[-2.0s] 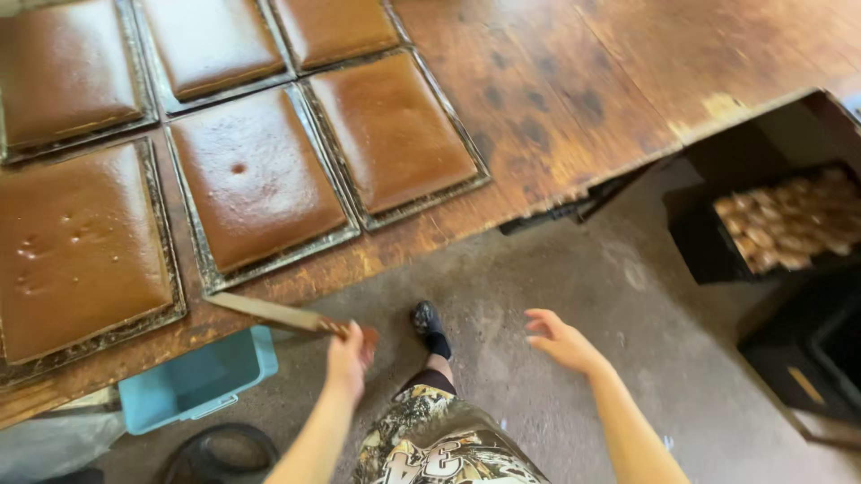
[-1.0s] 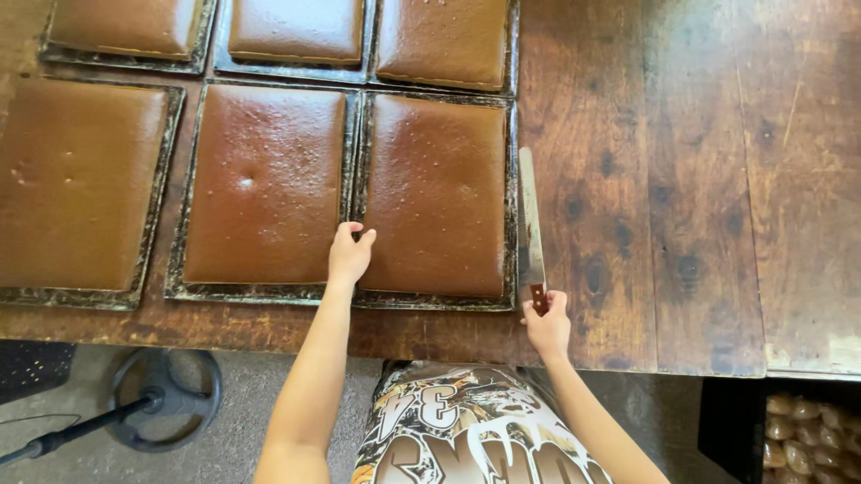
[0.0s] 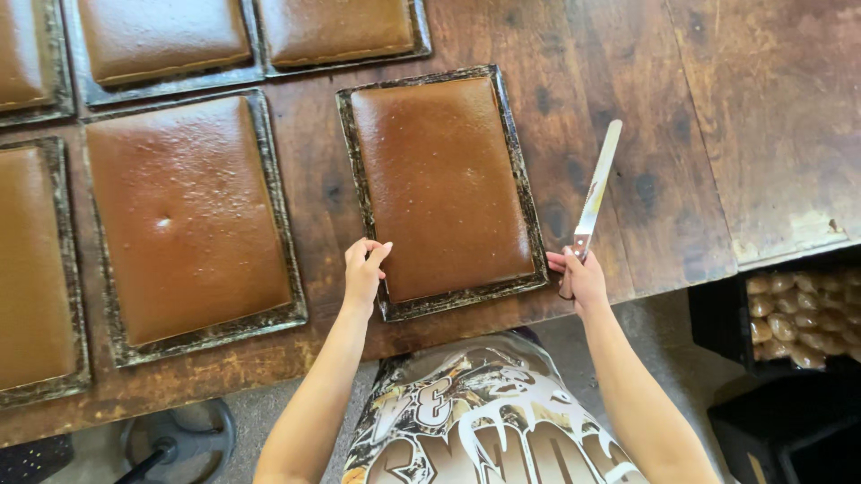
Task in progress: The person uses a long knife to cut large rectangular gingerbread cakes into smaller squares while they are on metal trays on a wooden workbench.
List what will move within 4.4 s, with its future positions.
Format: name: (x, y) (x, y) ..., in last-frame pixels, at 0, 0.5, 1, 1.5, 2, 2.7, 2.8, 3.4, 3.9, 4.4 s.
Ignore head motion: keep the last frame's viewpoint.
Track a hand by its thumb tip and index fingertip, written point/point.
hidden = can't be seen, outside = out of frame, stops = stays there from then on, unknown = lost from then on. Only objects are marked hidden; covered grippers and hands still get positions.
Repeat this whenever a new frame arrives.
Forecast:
long knife with wooden handle: (592, 208) (655, 229) (612, 267) (599, 319) (657, 343) (603, 312) (596, 325) (722, 308) (543, 126) (479, 164)
metal tray with gingerbread cake: (441, 191) (519, 193) (509, 191) (513, 196) (508, 201) (506, 206) (502, 204) (513, 200) stops
left hand: (386, 244)/(382, 251) (464, 260)/(453, 252) (459, 260)/(441, 232) (467, 245)/(447, 251) (470, 250)/(443, 243) (470, 253)/(442, 244) (468, 254)/(440, 244) (464, 251)/(444, 246) (426, 281)/(416, 263) (464, 305)/(447, 330)
right hand: (569, 250)/(566, 250) (620, 294)/(635, 295) (608, 327)/(609, 335) (593, 373)/(595, 376) (631, 399)/(628, 394) (591, 366)/(589, 367) (588, 380)/(585, 380) (660, 350)/(671, 357) (543, 196)/(544, 183) (503, 195)/(485, 213)

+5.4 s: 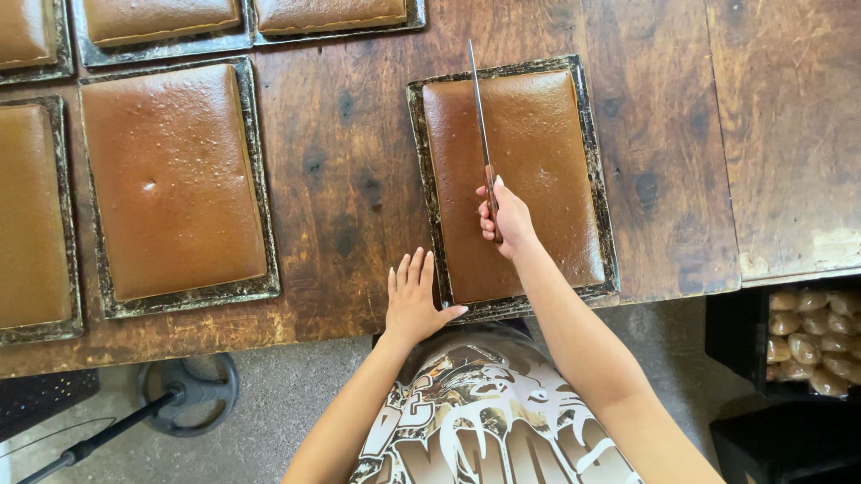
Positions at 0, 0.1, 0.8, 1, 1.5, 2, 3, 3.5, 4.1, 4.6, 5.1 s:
long knife with wooden handle: (484, 141) (486, 141) (484, 140) (521, 130) (534, 141) (531, 147) (489, 164) (484, 148) (489, 169) (491, 167) (494, 182)
right hand: (500, 179)/(481, 194) (499, 178)/(481, 194) (499, 176)/(484, 193) (535, 175)/(515, 187) (548, 180)/(528, 192) (544, 182)/(525, 197) (505, 202)/(487, 215) (499, 185)/(483, 201) (502, 205)/(489, 221) (507, 207)/(493, 225) (508, 226)/(496, 240)

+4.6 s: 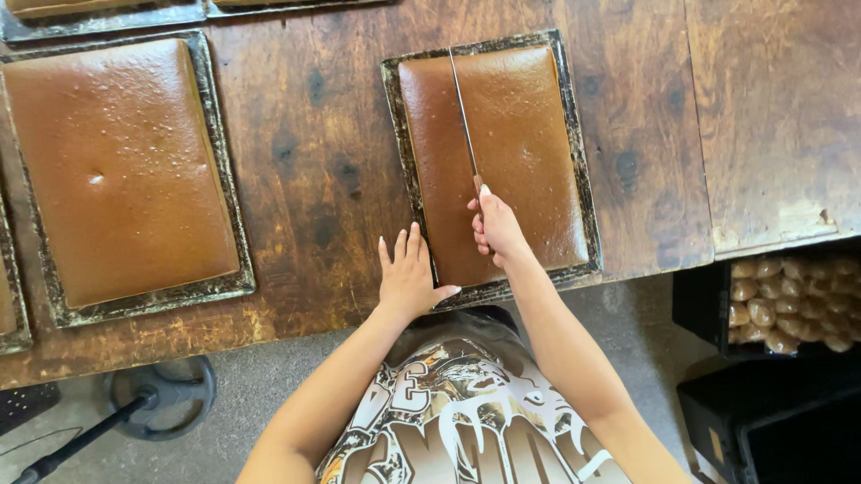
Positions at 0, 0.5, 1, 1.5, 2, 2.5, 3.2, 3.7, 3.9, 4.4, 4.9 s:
long knife with wooden handle: (471, 151) (474, 166) (480, 231) (482, 252) (496, 359) (546, 390) (525, 150) (529, 161) (529, 157) (524, 149) (523, 142)
left hand: (456, 293)/(418, 237) (458, 294)/(420, 239) (452, 290)/(418, 234) (452, 293)/(416, 236) (451, 296)/(415, 240) (452, 303)/(409, 239) (449, 319)/(415, 249) stops
right hand: (488, 192)/(474, 211) (490, 211)/(478, 226) (495, 269)/(480, 285) (497, 292)/(482, 308) (515, 416)/(498, 414) (580, 443)/(554, 455) (543, 193)/(521, 210) (547, 207)/(527, 223) (547, 202)/(528, 218) (542, 194)/(524, 213) (538, 185)/(522, 204)

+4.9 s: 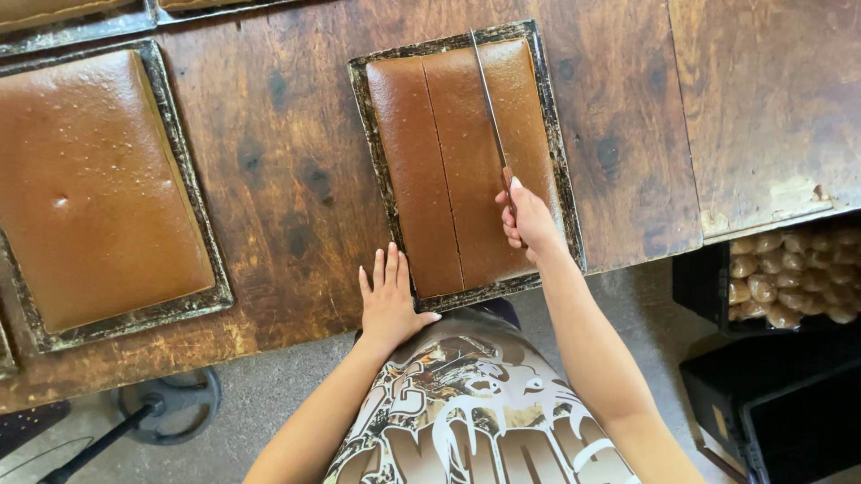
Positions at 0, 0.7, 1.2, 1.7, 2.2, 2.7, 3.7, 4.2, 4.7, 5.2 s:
long knife with wooden handle: (499, 140) (498, 152) (512, 190) (513, 226) (509, 233) (515, 262) (628, 277) (484, 172) stops
metal tray with gingerbread cake: (465, 167) (465, 167) (465, 167) (465, 167) (465, 167) (465, 167) (513, 162) (531, 161) stops
left hand: (436, 321)/(398, 253) (438, 319)/(398, 253) (438, 322)/(399, 256) (439, 322)/(398, 256) (436, 319)/(396, 256) (438, 317)/(397, 253) (497, 286)/(482, 278) (417, 254)/(406, 260) (420, 251)/(407, 254) (445, 262)/(421, 204)
right hand: (517, 183)/(502, 203) (518, 190)/(502, 211) (528, 225)/(513, 245) (530, 267)/(514, 283) (528, 284)/(513, 300) (530, 303)/(516, 316) (626, 336)/(600, 340) (501, 230)/(479, 236) (496, 223)/(475, 232) (496, 227)/(477, 238)

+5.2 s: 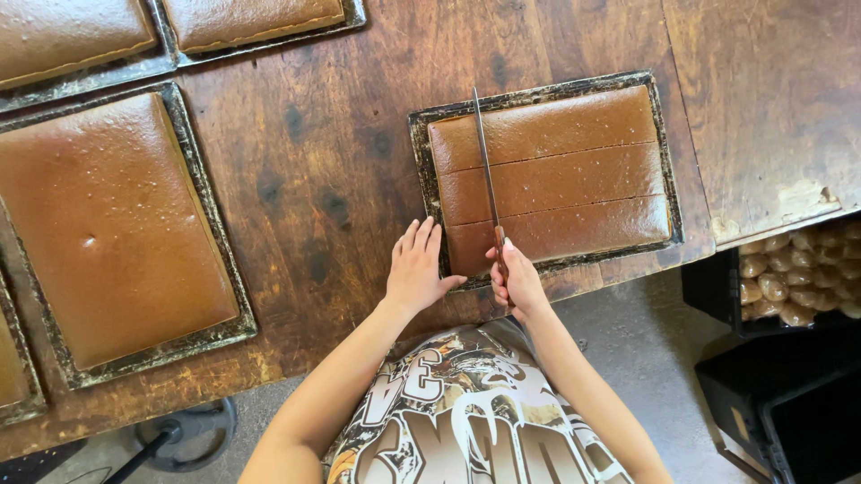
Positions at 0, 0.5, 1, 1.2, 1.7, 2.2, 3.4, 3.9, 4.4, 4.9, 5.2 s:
long knife with wooden handle: (491, 195) (494, 207) (489, 207) (489, 204) (492, 219) (493, 219) (495, 211) (493, 213) (502, 262) (509, 297) (498, 250)
right hand: (510, 244)/(492, 255) (510, 249)/(492, 262) (507, 251)/(491, 269) (508, 248)/(492, 267) (509, 257)/(494, 274) (508, 265)/(493, 276) (512, 251)/(499, 270) (511, 256)/(497, 273) (520, 303)/(505, 323) (529, 336)/(514, 354) (517, 298)/(503, 314)

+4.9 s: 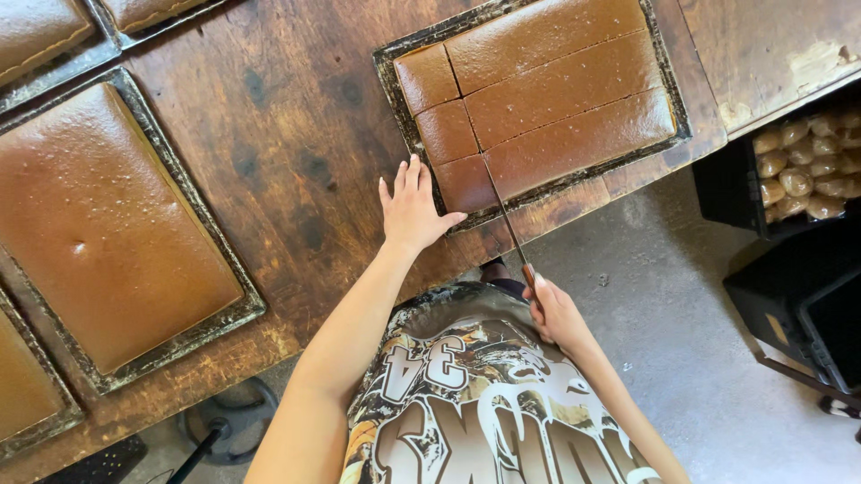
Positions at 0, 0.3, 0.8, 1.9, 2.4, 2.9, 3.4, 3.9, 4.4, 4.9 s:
long knife with wooden handle: (514, 239) (496, 193) (519, 251) (533, 122) (530, 122) (533, 131) (525, 141) (523, 144) (524, 139) (521, 129)
left hand: (462, 220)/(421, 165) (461, 219)/(420, 166) (459, 219)/(417, 167) (463, 222)/(421, 165) (461, 222)/(418, 166) (457, 226)/(417, 169) (482, 221)/(435, 163) (504, 221)/(472, 152) (503, 218)/(471, 148) (473, 59)/(468, 32)
right hand: (540, 275)/(526, 296) (522, 239)/(510, 258) (554, 311)/(540, 328) (558, 163)/(539, 185) (556, 166)/(537, 186) (562, 177)/(543, 197) (552, 186)/(533, 205) (549, 193)/(529, 212) (550, 185)/(532, 205) (548, 177)/(528, 197)

